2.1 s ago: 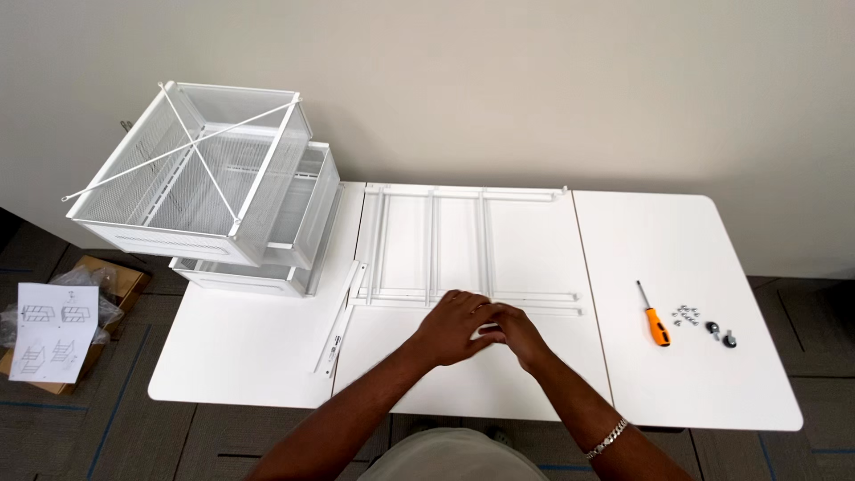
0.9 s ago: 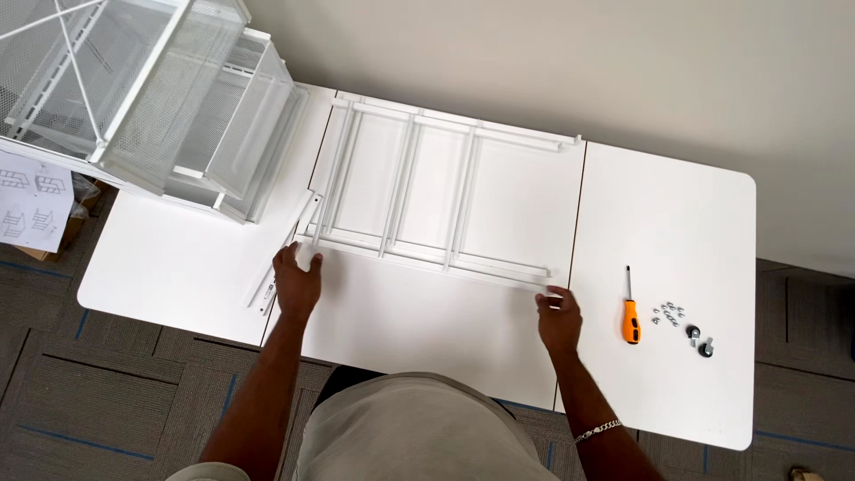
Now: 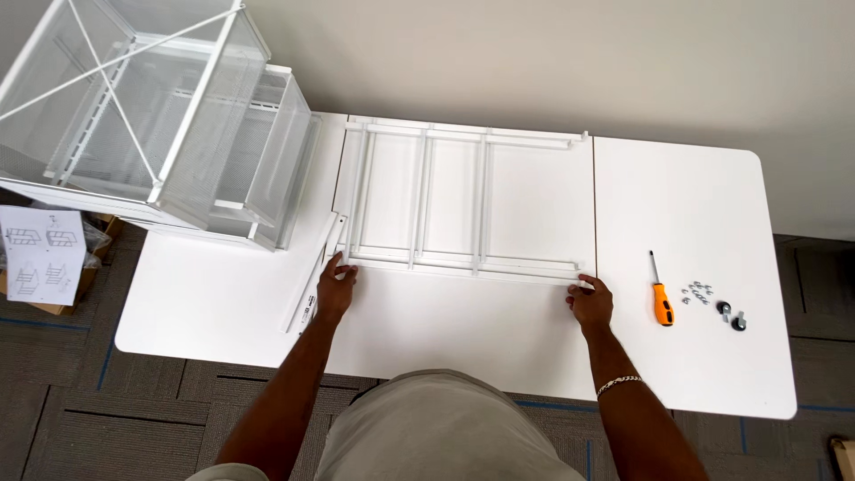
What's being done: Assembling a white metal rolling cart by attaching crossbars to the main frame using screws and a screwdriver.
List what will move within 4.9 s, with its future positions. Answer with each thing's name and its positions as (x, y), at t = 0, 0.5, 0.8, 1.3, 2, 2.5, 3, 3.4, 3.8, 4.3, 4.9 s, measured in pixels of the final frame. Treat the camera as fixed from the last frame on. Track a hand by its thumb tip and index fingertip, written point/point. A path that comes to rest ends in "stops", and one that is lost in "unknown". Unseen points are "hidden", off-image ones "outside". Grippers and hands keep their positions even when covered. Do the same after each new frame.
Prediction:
white metal side frame: (464, 199) (463, 198) (464, 198) (466, 200) (474, 192) (466, 169) (428, 151) (402, 156) (382, 164) (384, 169) (446, 99)
left hand: (355, 268)/(341, 253) (353, 272)/(343, 256) (355, 262)/(347, 256) (354, 261)/(352, 261) (359, 264)/(356, 264) (383, 280)/(384, 283) (396, 288)/(401, 284) (403, 288)/(406, 285) (335, 72)/(310, 56) outside (173, 28)/(192, 22)
right hand: (573, 287)/(577, 277) (575, 288)/(580, 280) (572, 270)/(584, 267) (580, 284)/(582, 281) (626, 260)/(633, 252) (669, 207)/(684, 202) (583, 169)/(624, 164) (528, 176)/(569, 162) (489, 197)/(524, 184) (436, 245)/(452, 233) outside

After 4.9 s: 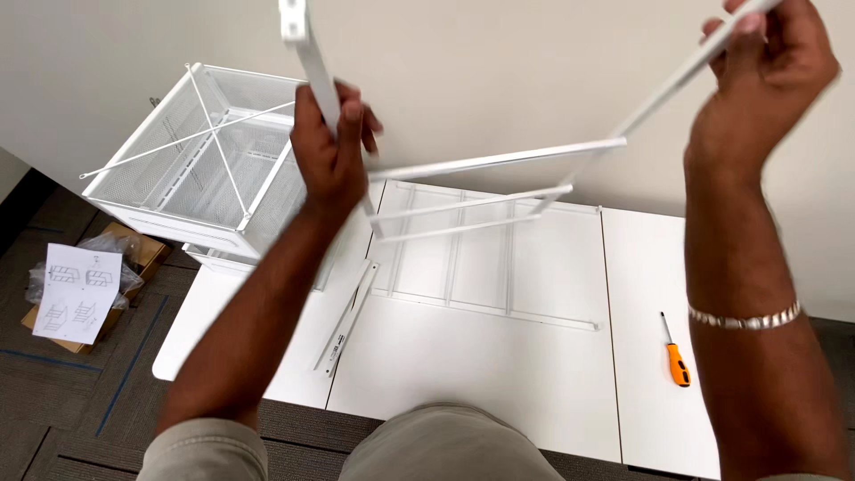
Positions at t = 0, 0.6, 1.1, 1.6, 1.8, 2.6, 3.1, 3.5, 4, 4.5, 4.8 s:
white metal side frame: (494, 163) (432, 218) (423, 221) (423, 219) (429, 219) (434, 224) (429, 226) (438, 215) stops
left hand: (354, 101)/(355, 99) (366, 322)/(374, 306) (375, 315)/(388, 318) (372, 318)/(389, 309) (370, 331)/(397, 327) (374, 331)/(389, 326) (370, 332)/(383, 331) (397, 331)/(416, 333) (379, 316)/(411, 282) (338, 321)/(336, 315) (335, 327)/(327, 318)
right hand: (746, 4)/outside (451, 30)/(453, 25) (434, 62)/(428, 39) (477, 129)/(493, 94) (559, 241)/(565, 241) (573, 319)/(571, 334) (583, 326)/(573, 343) (509, 320)/(519, 331) (405, 337)/(407, 317) stops

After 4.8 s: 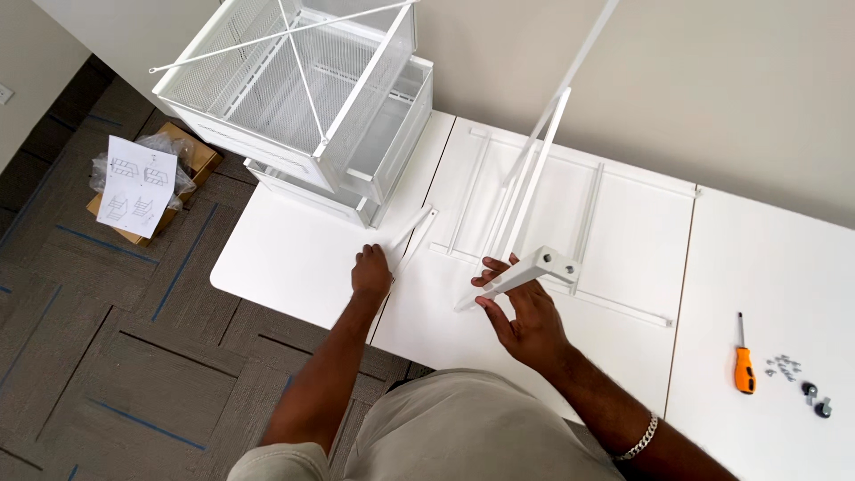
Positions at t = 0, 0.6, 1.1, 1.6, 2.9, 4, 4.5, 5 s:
white metal side frame: (536, 176) (526, 177) (531, 173) (536, 175) (556, 182) (567, 184) (558, 183) (566, 184)
white metal crossbar: (389, 255) (421, 299) (476, 309) (481, 297) (707, 325) (732, 347) (736, 346) (758, 362)
left hand: (385, 268)/(379, 258) (437, 314)/(444, 301) (473, 327)/(478, 325) (504, 300)/(510, 220) (502, 269)/(512, 243) (523, 280)/(544, 222) (525, 275)/(543, 256) (541, 279)/(559, 262)
right hand: (479, 300)/(483, 279) (456, 304)/(460, 277) (460, 308)/(465, 284) (467, 303)/(464, 266) (665, 332)/(684, 304) (673, 344)/(703, 318) (664, 337)/(694, 314) (525, 437)/(529, 391)

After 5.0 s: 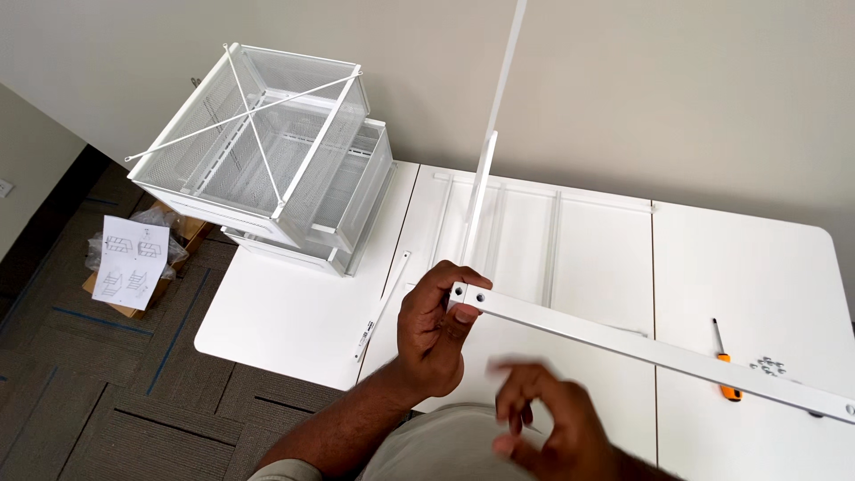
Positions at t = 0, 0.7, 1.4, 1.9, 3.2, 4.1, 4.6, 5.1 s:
white metal side frame: (477, 214) (456, 212) (445, 212) (442, 208) (481, 209) (483, 209) (456, 189) (477, 191)
white metal side frame: (533, 250) (533, 250) (533, 250) (533, 250) (533, 250) (534, 253) (624, 253) (646, 224)
white metal crossbar: (655, 351) (631, 341) (616, 332) (605, 327) (623, 342) (604, 337) (553, 272) (561, 256)
left hand: (465, 300)/(485, 283) (459, 301)/(478, 263) (380, 251)/(395, 220) (408, 283)/(409, 264) (425, 301)/(449, 284) (375, 284)/(398, 273) (356, 246)/(372, 234) (360, 211)/(379, 213)
right hand: (484, 457)/(486, 412) (511, 316)/(492, 277) (489, 312)/(478, 288) (483, 309)/(470, 287) (546, 329)/(548, 316) (649, 330)/(652, 337) (850, 299)/(819, 336) outside

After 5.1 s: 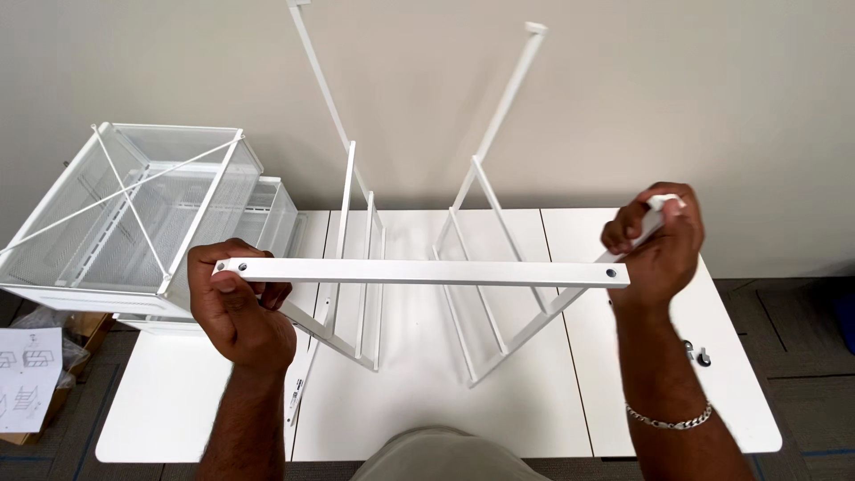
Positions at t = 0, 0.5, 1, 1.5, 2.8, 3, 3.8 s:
white metal side frame: (508, 231) (507, 240) (508, 240) (515, 237) (527, 222) stops
white metal crossbar: (427, 273) (416, 245) (419, 250) (434, 242) (472, 244) stops
left hand: (221, 268)/(250, 266) (221, 267)/(250, 251) (228, 265)/(260, 252) (251, 251)/(280, 243) (302, 253)/(335, 244) (308, 254)/(341, 239) (284, 263)/(299, 207)
right hand: (672, 203)/(647, 205) (620, 236)/(595, 227) (613, 245)/(585, 227) (621, 246)/(591, 225) (609, 244)/(596, 234) (609, 249)/(599, 235) (616, 245)/(608, 215)

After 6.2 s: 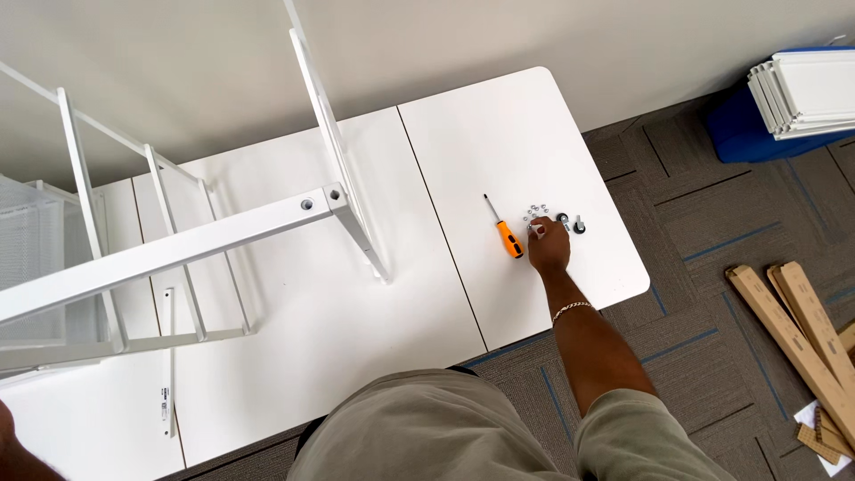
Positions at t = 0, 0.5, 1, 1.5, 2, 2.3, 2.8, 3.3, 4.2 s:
white metal side frame: hidden hidden (87, 207) outside outside outside outside outside outside
white metal crossbar: hidden hidden (112, 248) (152, 231) (58, 269) (46, 274) (66, 265) (55, 271) (68, 265)
small silver screw: hidden (528, 222) (534, 208) (297, 151) outside outside outside outside hidden
right hand: (532, 233)/(532, 226) (527, 233)/(525, 232) (540, 207)/(534, 206) (285, 122)/(299, 109) outside outside outside outside outside

